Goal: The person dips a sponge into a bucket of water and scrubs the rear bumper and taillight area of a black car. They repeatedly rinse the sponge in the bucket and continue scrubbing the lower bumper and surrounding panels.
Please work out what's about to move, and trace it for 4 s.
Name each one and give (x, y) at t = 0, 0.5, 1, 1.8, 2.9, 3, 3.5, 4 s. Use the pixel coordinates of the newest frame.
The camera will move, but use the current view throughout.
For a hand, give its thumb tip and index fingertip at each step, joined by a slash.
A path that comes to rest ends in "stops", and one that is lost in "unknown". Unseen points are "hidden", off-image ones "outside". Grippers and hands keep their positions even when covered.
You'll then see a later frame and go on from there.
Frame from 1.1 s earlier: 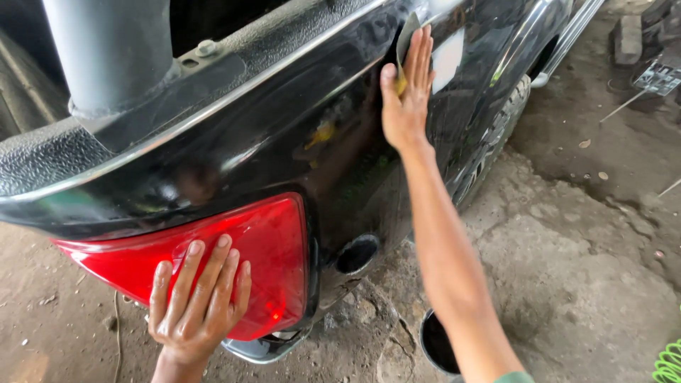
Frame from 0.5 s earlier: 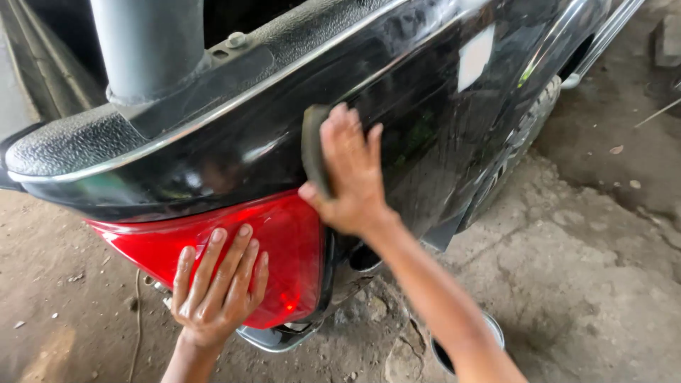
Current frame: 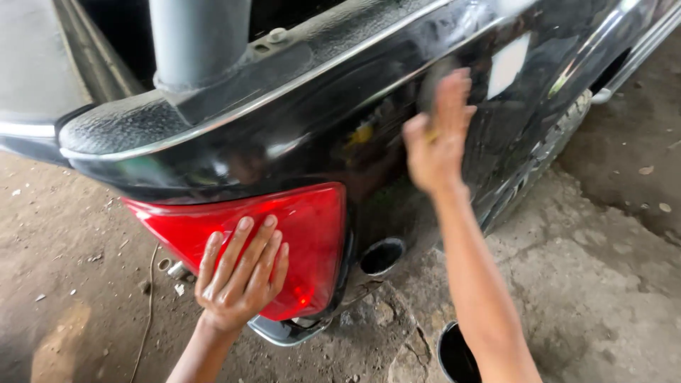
yellow sponge with grey abrasive sheet: (431, 98) (393, 162) (401, 146) (420, 165) (456, 162) (477, 152) (441, 336) hidden
left hand: (278, 240)/(275, 228) (269, 260)/(260, 227) (274, 252)/(260, 226) (278, 249)/(265, 225) (255, 242)/(240, 227) (268, 249)/(257, 233) (397, 365)/(392, 356) (405, 357)/(403, 359)
right hand: (413, 117)/(448, 77) (376, 179)/(403, 139) (378, 180)/(419, 140) (395, 191)/(438, 159) (438, 170)/(475, 147) (467, 159)/(475, 137) (443, 332)/(442, 336) (443, 332)/(443, 335)

